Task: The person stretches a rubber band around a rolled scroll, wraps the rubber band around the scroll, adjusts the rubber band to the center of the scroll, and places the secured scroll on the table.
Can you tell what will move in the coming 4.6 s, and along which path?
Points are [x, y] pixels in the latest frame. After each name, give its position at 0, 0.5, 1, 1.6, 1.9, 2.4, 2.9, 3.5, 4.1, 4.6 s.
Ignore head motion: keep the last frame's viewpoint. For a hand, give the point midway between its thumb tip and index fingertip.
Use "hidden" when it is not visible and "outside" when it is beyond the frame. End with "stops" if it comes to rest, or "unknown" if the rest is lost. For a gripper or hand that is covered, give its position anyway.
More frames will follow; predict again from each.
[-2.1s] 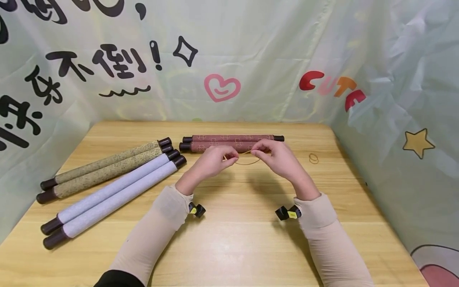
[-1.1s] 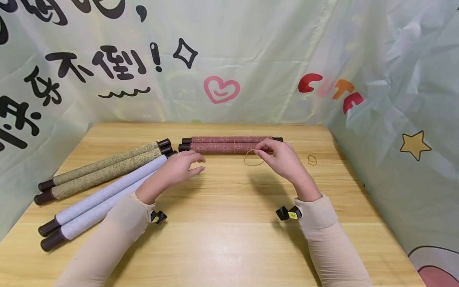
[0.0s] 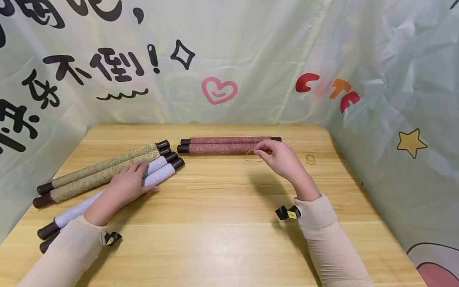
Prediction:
lavender rolled scroll: [115, 199] [114, 200] [120, 197] [134, 189] [143, 185] [161, 176] [179, 173] [189, 178] [194, 183] [195, 185]
yellow rubber band: [255, 155] [254, 156] [256, 157] [252, 159] [254, 159] [250, 163] [246, 165] [247, 170] [250, 179] [253, 184]
left hand: [156, 174] [148, 178] [152, 180] [165, 176] [171, 174] [188, 168] [203, 168] [212, 176] [217, 184] [218, 188]
right hand: [258, 152] [258, 153] [258, 153] [257, 154] [256, 155] [253, 159] [251, 162] [252, 159] [250, 162] [255, 165]

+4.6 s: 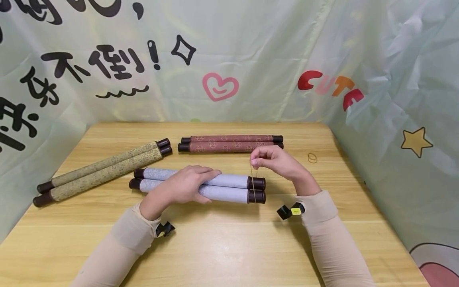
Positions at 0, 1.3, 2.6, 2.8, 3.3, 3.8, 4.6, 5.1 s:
lavender rolled scroll: [196, 185] [189, 174] [189, 161] [188, 159] [186, 159] [185, 159] [183, 163] [185, 167]
yellow rubber band: [254, 183] [252, 166] [250, 144] [246, 140] [241, 137] [237, 135] [236, 137] [239, 143]
left hand: [219, 188] [219, 172] [210, 157] [207, 154] [207, 154] [204, 153] [205, 156] [208, 160]
right hand: [256, 164] [256, 147] [264, 140] [261, 140] [251, 148] [247, 153] [256, 145] [256, 144]

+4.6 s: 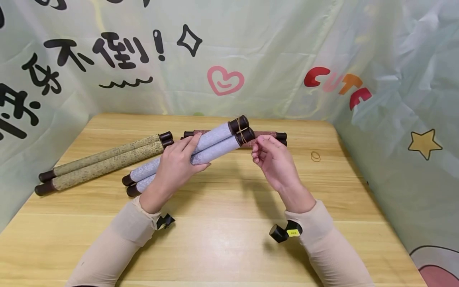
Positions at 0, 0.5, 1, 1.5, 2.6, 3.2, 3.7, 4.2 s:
lavender rolled scroll: [187, 157] [188, 161] [190, 165] [190, 170] [193, 177] [187, 161] [185, 160] [182, 162]
yellow rubber band: [242, 132] [244, 138] [247, 145] [250, 150] hidden [234, 138] [233, 138] [233, 145]
left hand: [209, 150] [212, 155] [214, 159] [217, 164] [220, 169] [210, 154] stops
right hand: [262, 140] [262, 139] [261, 143] [258, 147] [239, 164] [240, 158] [234, 158] [246, 147]

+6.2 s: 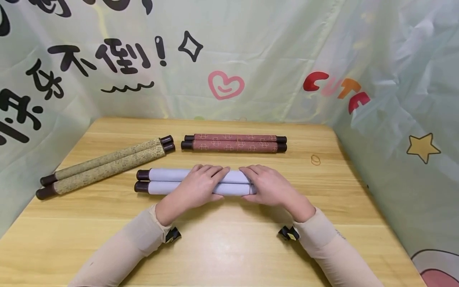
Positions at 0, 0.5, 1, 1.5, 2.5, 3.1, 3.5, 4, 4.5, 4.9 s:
lavender rolled scroll: [208, 183] [215, 180] [223, 175] [224, 174] [221, 170] [220, 172] [221, 173] [221, 171] [220, 173] [222, 175]
yellow rubber band: [250, 185] [258, 182] [265, 178] [268, 177] [267, 170] [268, 173] [266, 176] [265, 171] [264, 174] [262, 177]
left hand: [230, 183] [219, 180] [202, 176] [196, 176] [193, 171] [194, 173] stops
right hand: [245, 183] [253, 181] [259, 179] [261, 178] [270, 170] [264, 173] [259, 176] [268, 172] [263, 174] [257, 177]

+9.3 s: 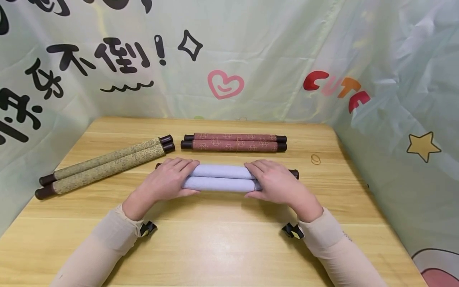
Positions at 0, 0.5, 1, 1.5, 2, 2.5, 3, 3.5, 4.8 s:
yellow rubber band: [255, 181] [254, 177] [250, 182] [248, 178] [248, 179] [247, 182] [246, 180] [246, 179] [242, 184]
right hand: [250, 180] [257, 178] [245, 181] [251, 179] [249, 179] [243, 182] [249, 181] [249, 180] [241, 183]

